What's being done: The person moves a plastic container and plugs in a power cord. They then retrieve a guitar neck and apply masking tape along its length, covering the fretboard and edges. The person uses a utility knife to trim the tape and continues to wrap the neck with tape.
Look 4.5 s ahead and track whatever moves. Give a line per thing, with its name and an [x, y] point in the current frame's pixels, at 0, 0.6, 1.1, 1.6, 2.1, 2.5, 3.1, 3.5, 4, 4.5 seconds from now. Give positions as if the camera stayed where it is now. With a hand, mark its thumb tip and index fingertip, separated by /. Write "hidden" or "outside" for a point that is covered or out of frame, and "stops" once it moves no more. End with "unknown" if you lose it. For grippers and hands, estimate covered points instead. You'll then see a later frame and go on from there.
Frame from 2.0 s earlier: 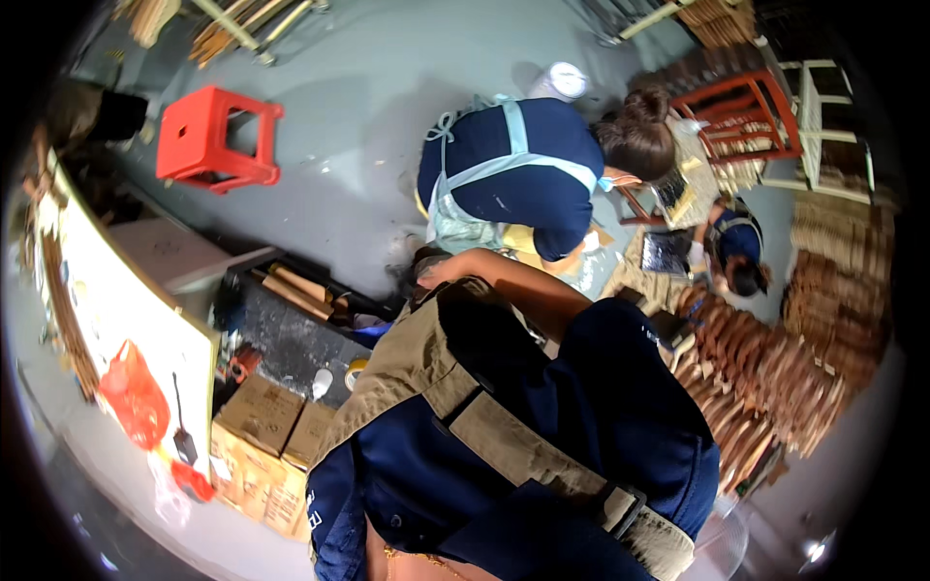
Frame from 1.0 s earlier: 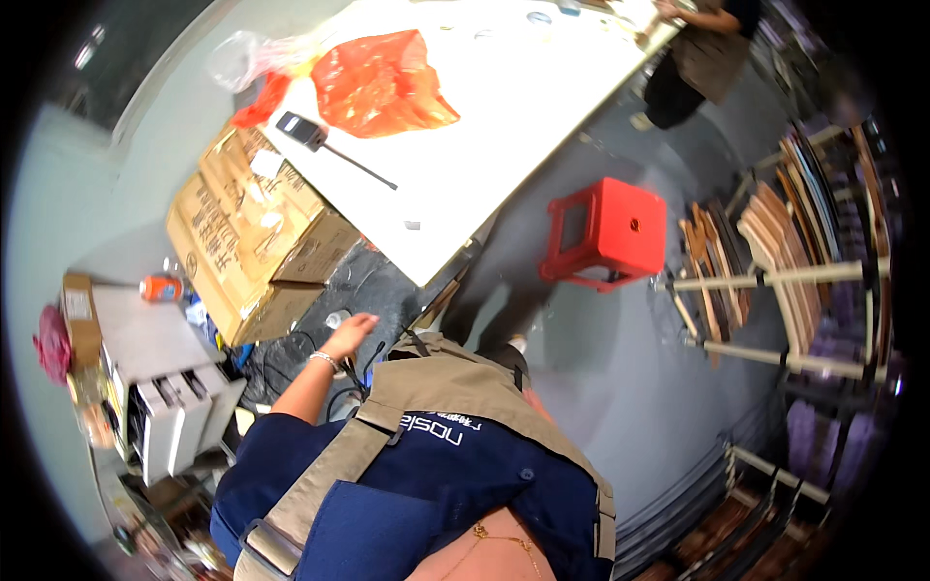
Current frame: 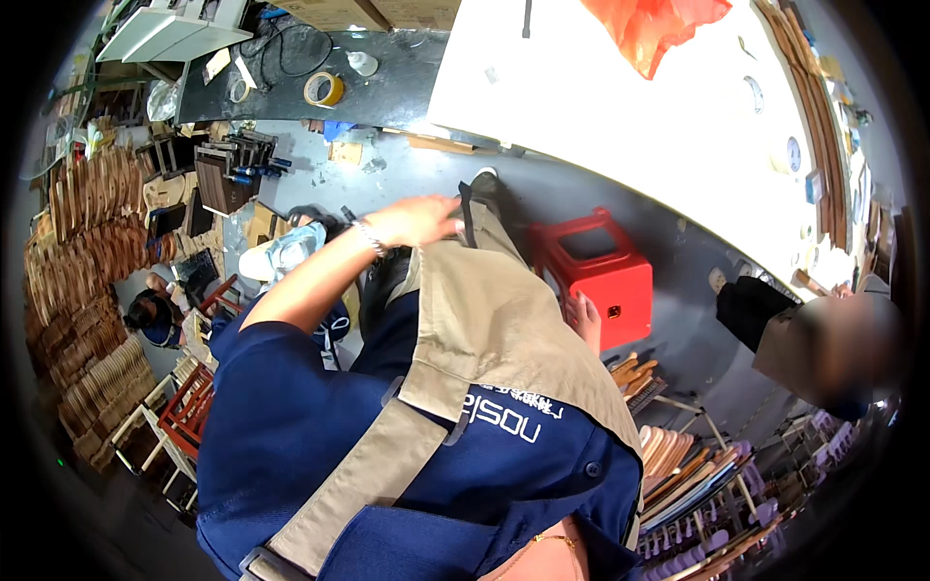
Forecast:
red plastic bag with contents: [651, 25] [651, 25] outside outside outside [680, 17] [699, 39] [684, 43] [695, 73] [680, 64]
left hand: [458, 220]/[452, 204] [555, 161]/[538, 162] outside [631, 39]/[651, 22] [655, 78]/[658, 68] [648, 97]/[660, 83] [717, 101]/[732, 95] [690, 90]/[694, 83] [709, 85]/[683, 102] [658, 35]/[640, 40]
right hand: [579, 296]/[574, 290] [635, 215]/[627, 205] [734, 196]/[724, 187] [698, 96]/[701, 74] [692, 126]/[699, 125] [730, 72]/[713, 61] [688, 105]/[681, 102] [713, 88]/[703, 98] [724, 120]/[731, 116] [710, 152]/[713, 151]

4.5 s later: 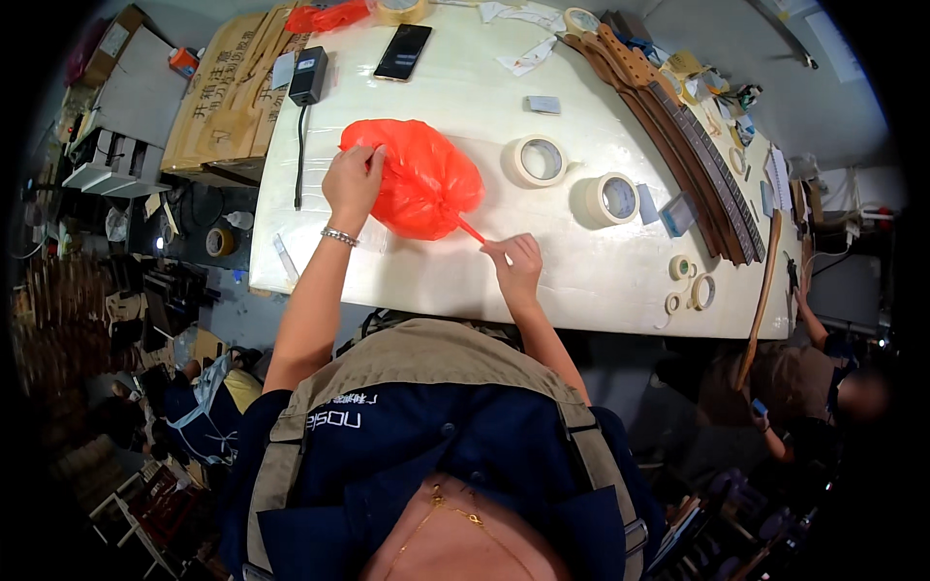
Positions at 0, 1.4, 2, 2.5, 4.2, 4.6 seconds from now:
red plastic bag with contents: [416, 177] [365, 214] [362, 194] [287, 31] [337, 24] [337, 24]
left hand: [393, 158]/[383, 169] [387, 266]/[395, 248] [383, 248]/[385, 234] [298, 76]/[306, 56] [477, 371]/[472, 359] [526, 345]/[521, 353]
right hand: [485, 246]/[486, 244] [451, 127]/[451, 99] [449, 125]/[447, 102] [447, 122]/[446, 100] [510, 391]/[523, 394] [600, 311]/[613, 288]

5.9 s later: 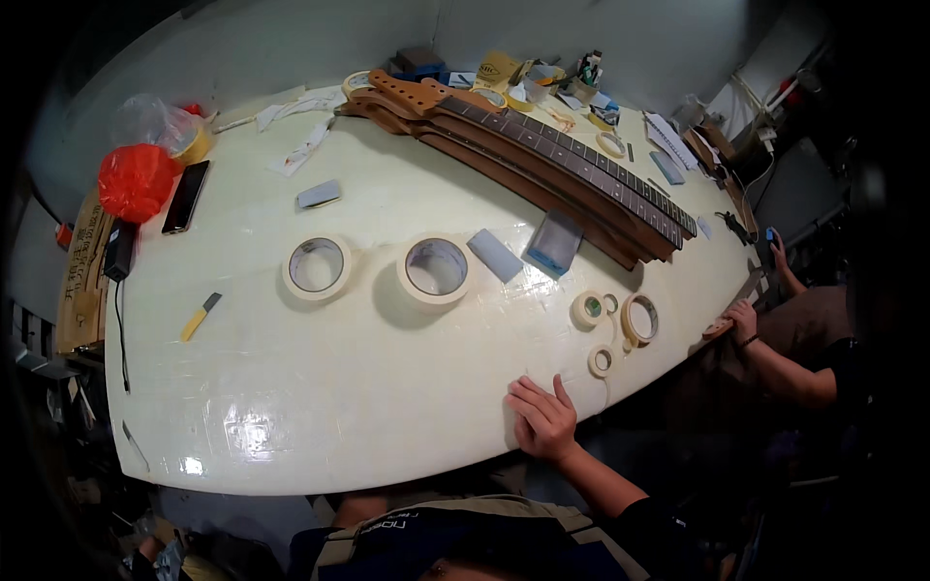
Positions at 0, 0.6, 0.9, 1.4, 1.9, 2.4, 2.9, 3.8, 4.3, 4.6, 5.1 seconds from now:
wooden guitar neck with dark fretboard: [541, 147] [541, 147] [541, 147] [541, 147] [541, 147] [541, 147] [541, 147] [550, 142] [453, 210] [169, 322] [273, 342]
left hand: [402, 475]/[396, 476] [481, 477]/[484, 446] [558, 517]/[617, 392] [535, 498]/[567, 407] [440, 420]/[492, 380] [444, 429]/[487, 392] [453, 429]/[488, 391] [458, 421]/[495, 390] [365, 334]/[369, 256] [34, 332]/[25, 293] [246, 419]/[234, 361]
right hand: [525, 408]/[513, 393] [517, 397]/[516, 389] [538, 405]/[575, 363] [718, 471]/[760, 385] [708, 285]/[726, 204] [608, 186]/[630, 132] [652, 155]/[706, 132] [588, 183]/[594, 151] [553, 310]/[609, 267] [385, 471]/[370, 466] [546, 422]/[580, 394]

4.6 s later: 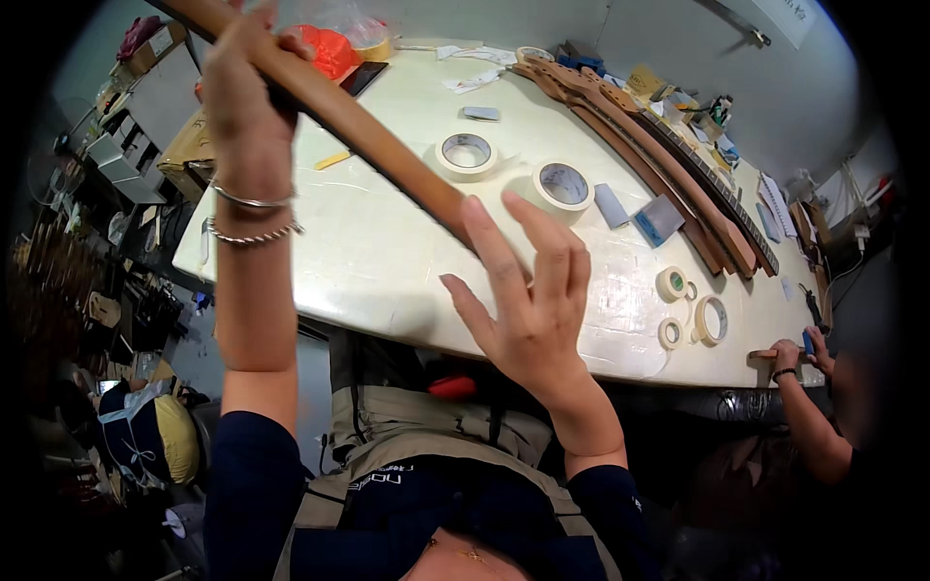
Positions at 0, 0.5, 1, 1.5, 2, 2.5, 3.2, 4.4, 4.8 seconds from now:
wooden guitar neck with dark fretboard: [331, 110] [393, 181] [419, 274] [429, 285] [426, 288] [425, 287] [396, 282] [340, 286] [340, 286]
narrower masking tape roll: [466, 154] [466, 154] [466, 154] [466, 154] [466, 154] [466, 154] [466, 154] [545, 279] [649, 335]
wide masking tape roll: [559, 192] [559, 192] [559, 192] [559, 192] [559, 192] [559, 192] [562, 165] [562, 153] [562, 153]
left hand: [271, 3]/outside [350, 211]/[379, 145] [403, 286]/[413, 240] [469, 298]/[481, 258] [475, 297]/[479, 259] [466, 299]/[478, 260] [474, 303]/[482, 262] [488, 295]/[490, 289] [257, 251]/[255, 251]
right hand: [463, 274]/[477, 206] [612, 322]/[651, 299] [541, 330]/[578, 291] [466, 319]/[512, 263] [464, 313]/[510, 256] [539, 343]/[542, 319] [552, 193]/[558, 185] [552, 309]/[574, 272] [643, 336]/[666, 318]

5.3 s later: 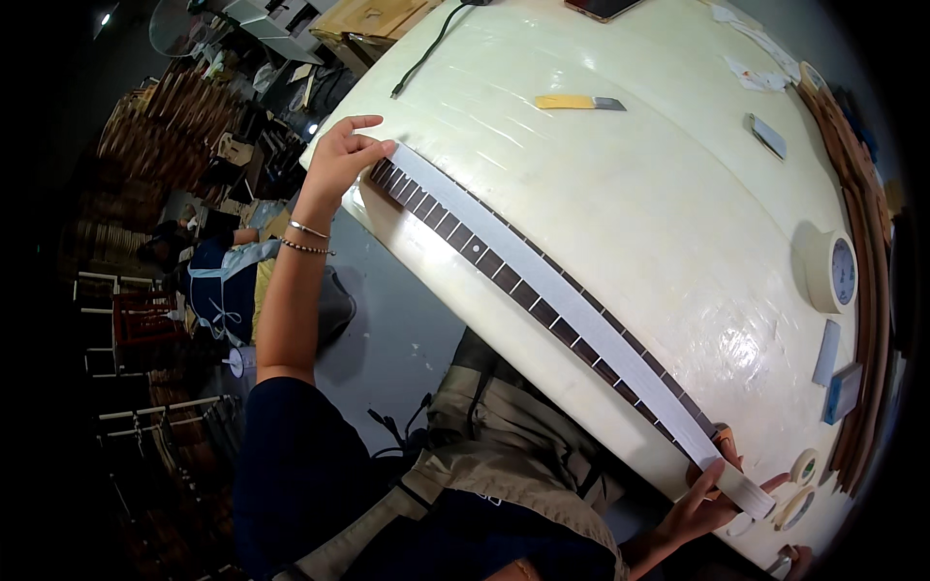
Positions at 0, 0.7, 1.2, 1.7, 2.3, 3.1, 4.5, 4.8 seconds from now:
narrower masking tape roll: [745, 491] [746, 484] [744, 489] [747, 474] [745, 470] [749, 506] [757, 495] [757, 495]
yellow-handled utility knife: [578, 103] [578, 103] [578, 103] [578, 103] [578, 103] [578, 103] [665, 433] [663, 432]
left hand: [390, 146]/[382, 123] [393, 146]/[376, 121] [382, 150]/[369, 109] [399, 176]/[402, 132] [452, 242]/[452, 165] [658, 451]/[703, 403] [669, 448]/[696, 400] [672, 449]/[698, 400]
right hand: [721, 464]/[773, 462] [727, 461]/[783, 461] [720, 462]/[766, 459] [717, 444]/[739, 436] [712, 439]/[769, 435] [734, 453]/[783, 448] [731, 448]/[771, 444] [731, 449]/[771, 444]

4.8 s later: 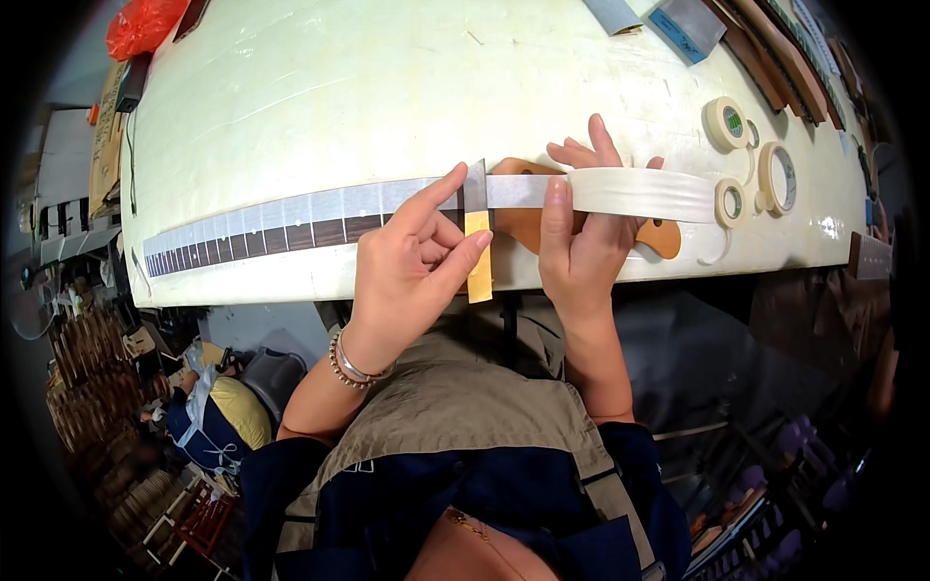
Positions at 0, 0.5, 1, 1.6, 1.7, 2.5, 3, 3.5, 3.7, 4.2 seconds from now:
narrower masking tape roll: [642, 193] [591, 341] [584, 241] [690, 225] [681, 213] [674, 206] [674, 207] [682, 206] stops
yellow-handled utility knife: [477, 232] [474, 218] [291, 96] stops
left hand: [478, 240]/[456, 173] [473, 230]/[445, 163] [477, 257]/[469, 234] [148, 259]/[150, 257] [152, 255]/[155, 256] stops
right hand: [549, 179]/[597, 126] [480, 356]/[476, 358] [519, 255]/[598, 216] [630, 181]/[639, 146] [620, 183]/[629, 145] [610, 183]/[683, 114] [609, 185]/[659, 124] [617, 189]/[629, 144] [621, 189]/[628, 148] [613, 187]/[671, 126]

